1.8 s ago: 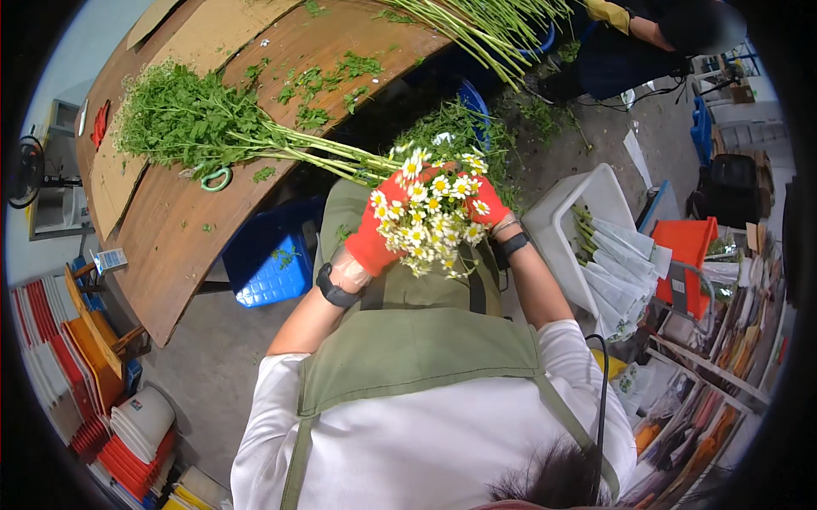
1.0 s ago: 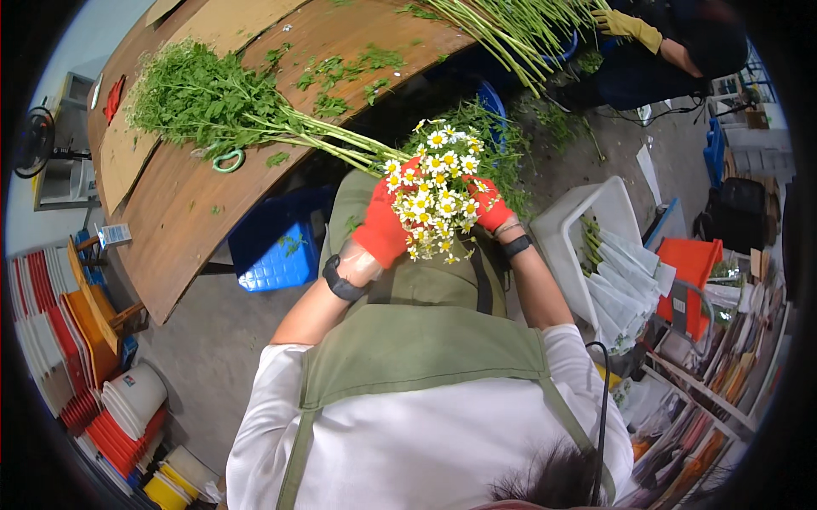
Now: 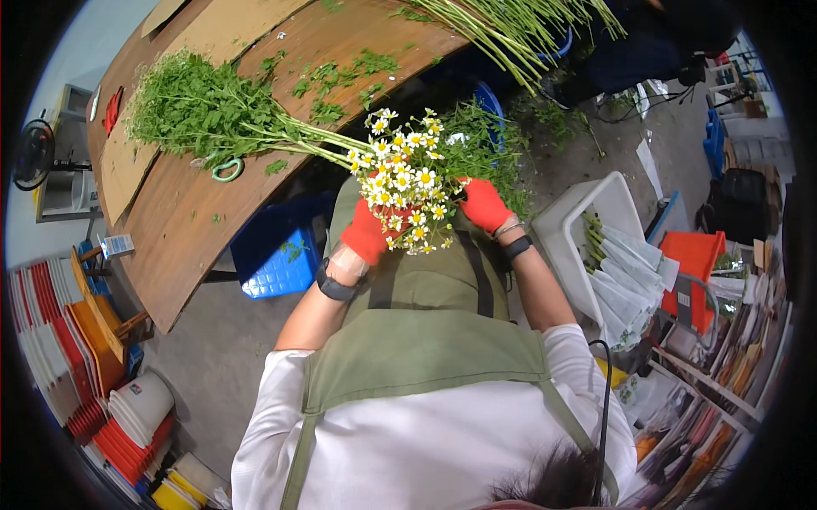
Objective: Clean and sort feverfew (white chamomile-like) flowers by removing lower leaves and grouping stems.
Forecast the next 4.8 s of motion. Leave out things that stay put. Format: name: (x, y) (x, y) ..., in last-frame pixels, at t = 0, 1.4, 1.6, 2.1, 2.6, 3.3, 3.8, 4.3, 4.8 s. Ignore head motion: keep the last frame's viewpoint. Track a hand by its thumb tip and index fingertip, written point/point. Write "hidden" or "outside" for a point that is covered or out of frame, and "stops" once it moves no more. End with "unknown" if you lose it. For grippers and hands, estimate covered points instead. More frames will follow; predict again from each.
flowering feverfew stem: (408, 185) (328, 42) outside hidden hidden hidden hidden hidden hidden
bunch of bare-stalked feverfew: (479, 31) (479, 31) (479, 31) outside outside outside stops
left hand: (408, 200)/(411, 172) (192, 119)/(204, 95) (223, 122)/(238, 102) (242, 159)/(255, 140) (287, 140)/(300, 127) (311, 136)/(324, 128) (324, 140)/(336, 134) (346, 144)/(357, 137) (350, 147)/(363, 141)
right hand: (462, 200)/(454, 183) (517, 171)/(518, 150) (520, 56)/(529, 42) (453, 31)/outside (421, 36)/outside (417, 4)/outside outside (386, 2)/outside (408, 53)/(437, 9)

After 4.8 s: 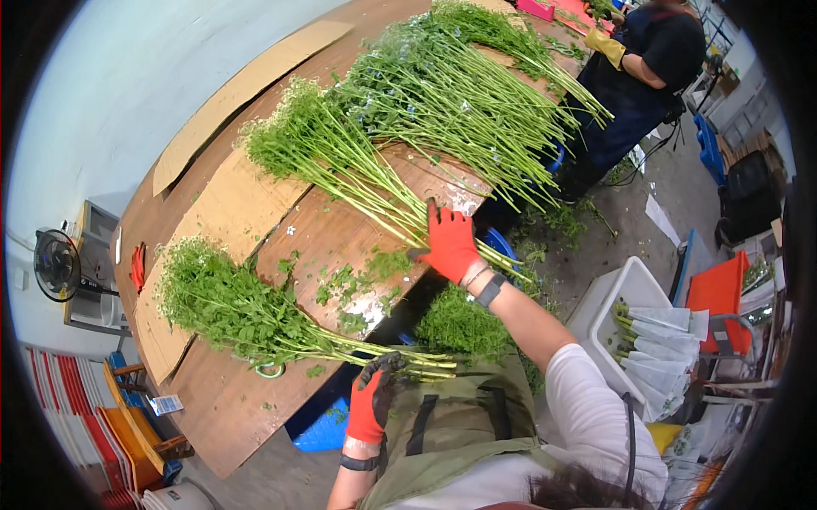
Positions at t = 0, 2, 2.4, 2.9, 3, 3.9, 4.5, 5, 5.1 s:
bunch of bare-stalked feverfew: (349, 172) (498, 102) (455, 166) (479, 170) (479, 170) (479, 170) hidden hidden hidden
bunch of leafy feverfew: (266, 321) (266, 321) (266, 321) (252, 309) (251, 288) (372, 221) (367, 220) (394, 243) (394, 243)
branching feverfew stem: hidden hidden hidden hidden hidden hidden hidden (331, 268) (340, 292)
left hand: (382, 370)/(392, 359) (393, 376)/(403, 369) (354, 390)/(361, 379) (344, 391)/(350, 382) (345, 394)/(351, 385) (346, 297)/(312, 283) (434, 368)/(426, 349) (388, 371)/(389, 357) (377, 363)/(383, 351)
right hand: (417, 252)/(435, 199) (510, 163)/(526, 136) (470, 204)/(482, 176) (389, 360)/(375, 325) (404, 355)/(386, 319) (498, 288)/(505, 251) (466, 304)/(462, 283) (457, 318)/(461, 295) (452, 332)/(452, 310)

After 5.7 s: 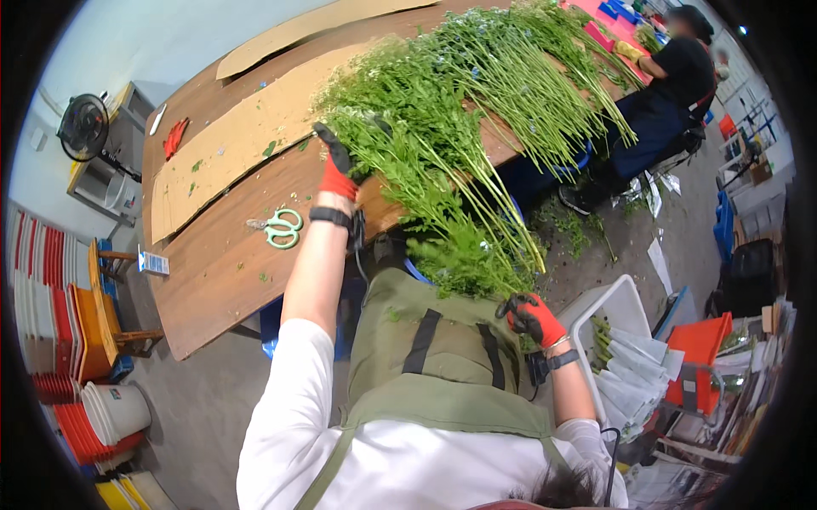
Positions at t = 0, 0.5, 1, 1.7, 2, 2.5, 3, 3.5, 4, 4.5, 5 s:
branching feverfew stem: (428, 204) (438, 206) (412, 213) (409, 224) (380, 242) (388, 243) (399, 219) (426, 223) (429, 208) (409, 228) (406, 234)
left hand: (313, 127)/(360, 118) (333, 151)/(363, 151) (394, 202)/(392, 174) (403, 213)/(406, 184) (327, 181)/(345, 177) (361, 201)/(368, 192) (320, 195)/(320, 172) (379, 192)/(376, 164) (421, 196)/(406, 181) (372, 198)/(380, 173) (410, 232)/(406, 196)
right hand: (521, 307)/(512, 309) (529, 318)/(522, 316) (475, 266)/(480, 218) (441, 270)/(437, 229) (470, 306)/(462, 284) (449, 297)/(434, 280) (463, 296)/(470, 256) (492, 309)/(489, 284) (442, 247)/(433, 224) (472, 280)/(486, 229) (446, 271)/(441, 247)

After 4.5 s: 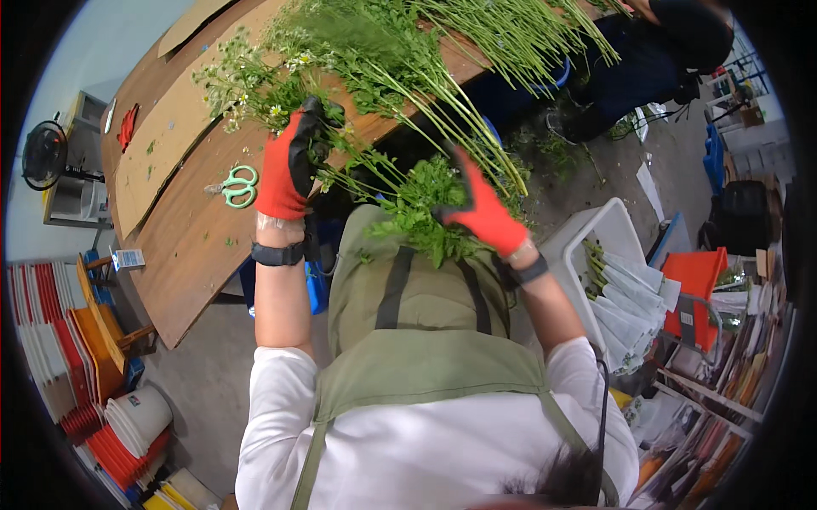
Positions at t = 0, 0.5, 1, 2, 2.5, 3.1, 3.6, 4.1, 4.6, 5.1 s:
branching feverfew stem: (357, 159) (357, 169) (328, 203) (287, 184) (365, 179) (452, 237) (438, 220) (335, 124) (270, 127) (270, 127)
left hand: (310, 133)/(315, 103) (362, 164)/(351, 124) (221, 146)/(232, 146) (186, 147)/(200, 145) (393, 201)/(402, 174) (431, 214)/(443, 202) (426, 225)/(430, 195) (196, 142)/(205, 124) (277, 177)/(282, 168) (322, 156)/(334, 149)
right hand: (442, 211)/(452, 150) (411, 204)/(403, 177) (521, 224)/(527, 202) (436, 220)/(437, 190) (486, 229)/(487, 209) (480, 235)/(480, 214) (481, 234)/(476, 219) (481, 230)/(481, 204) (436, 150)/(434, 122) (455, 124)/(456, 107)

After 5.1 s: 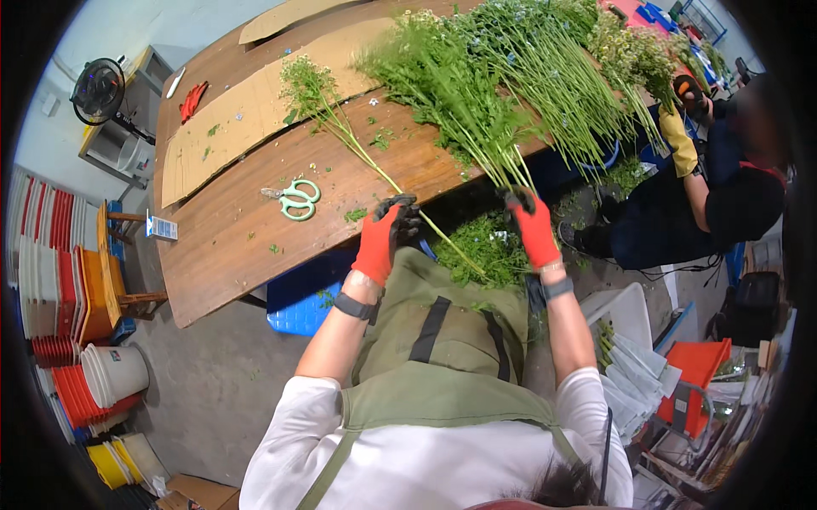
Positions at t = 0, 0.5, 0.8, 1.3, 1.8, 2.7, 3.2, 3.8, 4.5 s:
thin feverfew stem: (483, 140) (459, 185) (440, 214) (439, 229) (446, 232) (426, 221) (399, 199) (374, 188) (374, 188)
left hand: (396, 200)/(407, 195) (377, 139)/(414, 143) (418, 170)/(438, 168) (394, 175)/(416, 180) (425, 207)/(429, 192) (423, 194)/(429, 180) (372, 173)/(393, 172) (345, 168)/(343, 169) (404, 164)/(417, 164)
right hand: (518, 199)/(521, 183) (532, 297)/(531, 278) (523, 306)/(529, 275) (454, 272)/(457, 246) (490, 283)/(489, 258) (523, 286)/(524, 269) (488, 273)/(491, 256) (507, 186)/(512, 170) (530, 175)/(535, 165)

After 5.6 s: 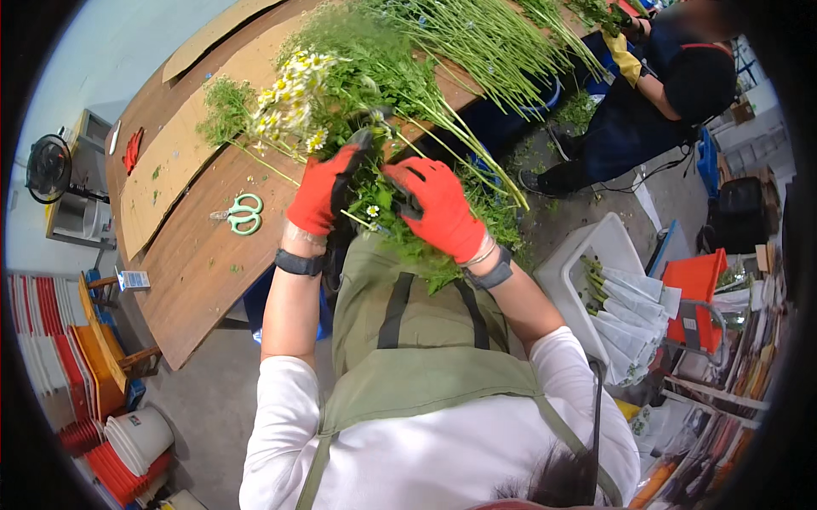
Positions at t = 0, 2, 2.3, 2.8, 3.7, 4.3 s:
bushy feverfew stem: (370, 172) (383, 176) (392, 179) (376, 200) (387, 178) (311, 176)
left hand: (349, 159)/(356, 139) (334, 176)/(308, 143) (376, 177)/(376, 128) (342, 149)/(349, 139) (363, 138)/(374, 136) (183, 119)/(192, 112)
right hand: (398, 210)/(389, 171) (474, 251)/(469, 235) (437, 230)/(452, 163) (476, 284)/(469, 258) (396, 225)/(406, 183) (478, 252)/(479, 223)

